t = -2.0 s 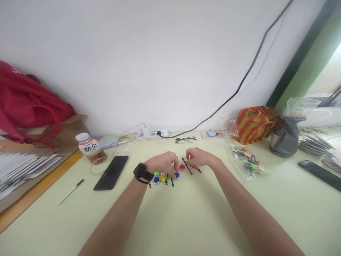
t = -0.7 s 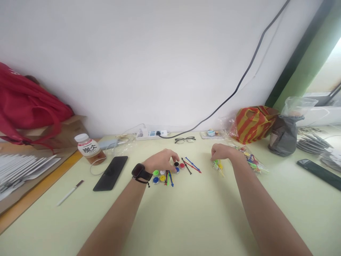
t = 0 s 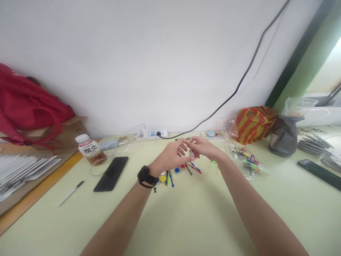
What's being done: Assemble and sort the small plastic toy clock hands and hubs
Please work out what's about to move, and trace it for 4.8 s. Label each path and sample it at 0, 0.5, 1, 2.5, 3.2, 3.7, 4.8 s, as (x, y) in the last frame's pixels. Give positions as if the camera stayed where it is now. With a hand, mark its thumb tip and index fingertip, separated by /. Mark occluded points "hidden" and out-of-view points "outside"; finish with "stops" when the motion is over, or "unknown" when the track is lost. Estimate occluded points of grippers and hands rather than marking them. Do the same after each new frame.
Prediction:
white hub: (190, 148) (184, 149) (185, 166) (181, 171) stops
green hub: (214, 163) hidden hidden (214, 154) (183, 145) (188, 173) (176, 177)
yellow hub: (221, 167) (221, 167) (221, 167) (221, 167) hidden hidden (189, 146)
white clock hand: (191, 149) (184, 148) (192, 156) (194, 163) (194, 163) hidden hidden
green clock hand: hidden hidden hidden (213, 155) (183, 145) (190, 162) (195, 173)
yellow clock hand: (221, 167) (221, 167) (221, 167) (221, 167) hidden hidden (189, 144)
left hand: (194, 157)/(191, 147) (185, 151)/(186, 149) (189, 172)/(189, 169) (179, 173)/(179, 165) (186, 153)/(185, 151) (189, 178)/(190, 177) (191, 152)/(189, 146)
right hand: (185, 145)/(190, 147) (185, 152)/(185, 149) (193, 157)/(190, 154) (214, 159)/(213, 156) (186, 151)/(185, 150) (192, 162)/(190, 160) (193, 150)/(191, 147)

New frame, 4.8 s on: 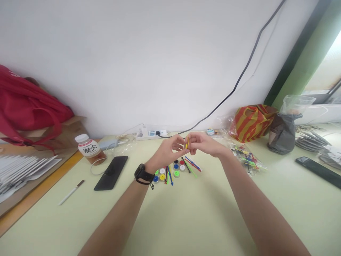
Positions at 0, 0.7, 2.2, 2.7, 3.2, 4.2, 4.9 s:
clear bag of clock parts: (246, 159) (246, 159) (246, 159) (246, 159) (246, 159) (241, 158) (250, 173)
yellow hub: (187, 145) (187, 177) (178, 177) stops
black clock hand: (186, 165) hidden (184, 171) (184, 170) (180, 171) stops
red clock hand: (192, 164) hidden (187, 174) (186, 174) (182, 172) stops
blue clock hand: (193, 163) hidden (188, 174) (187, 173) (183, 170) stops
green clock hand: (191, 169) (191, 169) (185, 179) (185, 180) (181, 176) stops
yellow clock hand: (188, 142) (191, 161) hidden hidden (184, 171) hidden hidden
left hand: (190, 151)/(187, 145) (188, 182)/(189, 178) (176, 160)/(175, 158) (176, 169)/(174, 168) (171, 156)/(169, 155) (199, 185)/(200, 168) (215, 211)/(216, 192)
right hand: (191, 148)/(190, 146) (190, 163)/(188, 159) (182, 175)/(182, 167) (182, 182)/(183, 167) (188, 164)/(188, 159) (245, 157)/(243, 151) (238, 160)/(237, 159)

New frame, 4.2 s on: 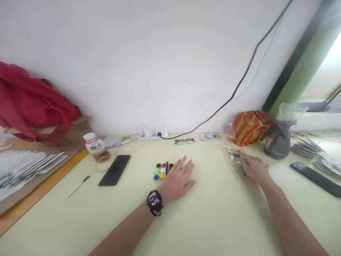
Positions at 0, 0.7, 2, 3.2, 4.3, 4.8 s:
clear bag of clock parts: (238, 161) (246, 175) (267, 191) stops
yellow hub: hidden hidden hidden (207, 191) (196, 157) (195, 160)
yellow clock hand: hidden hidden hidden (210, 188) (197, 155) (197, 157)
black hub: hidden hidden (217, 169) (215, 179) stops
black clock hand: hidden hidden (217, 171) (215, 179) hidden hidden
red hub: hidden hidden (213, 161) (223, 171) stops
red clock hand: hidden hidden (211, 159) (227, 175) stops
left hand: (197, 183)/(199, 169) (211, 208)/(213, 191) (204, 195)/(210, 176) (208, 197)/(210, 192) (200, 163)/(197, 162) (198, 166)/(195, 164)
right hand: (242, 160)/(241, 154) (235, 163)/(234, 162) (220, 155)/(220, 158) (215, 148)/(214, 144) (195, 156)/(193, 157) (198, 162)/(194, 161)

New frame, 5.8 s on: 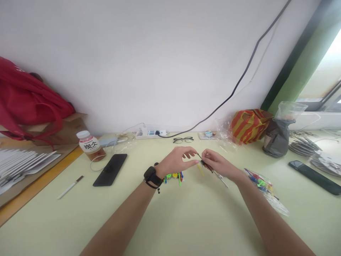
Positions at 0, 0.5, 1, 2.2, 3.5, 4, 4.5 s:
black hub: (203, 162) (199, 160) (191, 165) stops
green hub: hidden hidden hidden (215, 148) (195, 164) (189, 172) (187, 171)
green clock hand: hidden hidden hidden (214, 148) (196, 163) (199, 166) (199, 166)
left hand: (198, 162)/(198, 157) (199, 165)/(198, 164) (193, 168)/(194, 169) (190, 157)/(192, 153) (195, 168)/(197, 166) (190, 175)/(189, 175) (188, 169)/(188, 165)
right hand: (201, 159)/(204, 162) (200, 162)/(200, 161) (212, 160)/(212, 160) (208, 150)/(212, 149) (199, 163)/(196, 163) (209, 163)/(213, 166) (219, 174)/(222, 174)

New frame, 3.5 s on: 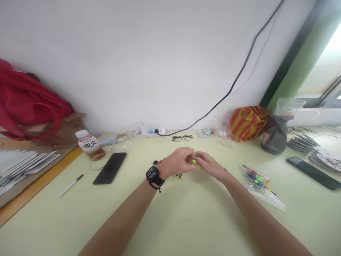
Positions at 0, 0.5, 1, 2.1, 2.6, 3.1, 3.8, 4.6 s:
black clock hand: (202, 164) (202, 164) (202, 164) hidden hidden hidden (202, 173) (201, 174)
green hub: (192, 161) (187, 169) (185, 169) hidden hidden hidden (186, 167) (185, 167)
green clock hand: (194, 161) (197, 163) (197, 163) hidden hidden hidden (197, 165) (197, 168)
white hub: (217, 173) (217, 173) (216, 172) (196, 155) (200, 153) (194, 171) (191, 166) (191, 167)
white clock hand: (220, 176) (220, 176) (217, 172) (198, 157) (203, 152) (199, 161) (199, 164) (198, 168)
left hand: (193, 165)/(195, 164) (188, 172)/(187, 173) (186, 166)/(186, 163) (197, 155)/(203, 155) (196, 164)/(198, 163) (195, 174)/(196, 174) (193, 167)/(193, 164) (190, 159)/(190, 157)
right hand: (197, 161)/(194, 161) (207, 160)/(211, 163) (217, 171)/(219, 171) (198, 152)/(195, 155) (198, 159)/(197, 158) (200, 157)/(200, 151) (198, 168)/(200, 170) (215, 166)/(217, 168)

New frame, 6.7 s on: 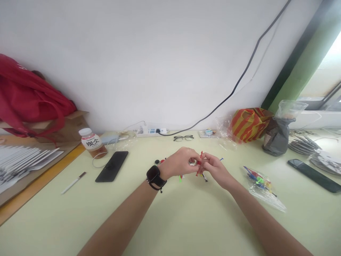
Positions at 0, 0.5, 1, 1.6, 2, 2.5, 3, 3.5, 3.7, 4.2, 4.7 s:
red hub: (199, 162) (198, 173) (190, 174) (189, 174) (189, 174) hidden hidden hidden hidden hidden hidden
red clock hand: (200, 162) (208, 155) (203, 169) (203, 169) (203, 169) (203, 169) (203, 169) (201, 167) (201, 166) (206, 156) (203, 158)
blue hub: hidden hidden hidden (217, 162) (203, 157) (202, 162) (197, 177) (196, 174) (196, 174) hidden hidden
blue clock hand: (220, 160) (216, 162) (214, 164) (213, 160) (204, 155) (204, 158) (213, 170) (204, 163) (203, 164) (205, 160) (203, 161)
left hand: (199, 166)/(202, 169) (197, 179)/(201, 179) (192, 181)/(192, 180) (192, 175)/(193, 169) (202, 161)/(204, 152) (203, 167)/(204, 165) (199, 181)/(202, 181) (196, 174)/(195, 164) (196, 174)/(196, 165) (208, 180)/(206, 175) (212, 188)/(207, 187)
right hand: (201, 165)/(200, 164) (207, 160)/(204, 155) (215, 162)/(210, 160) (218, 164)/(215, 163) (204, 158)/(204, 157) (205, 167)/(204, 166) (211, 164)/(209, 162) (204, 167)/(204, 168) (204, 167)/(202, 168) (211, 163)/(207, 161) (205, 164)/(204, 165)

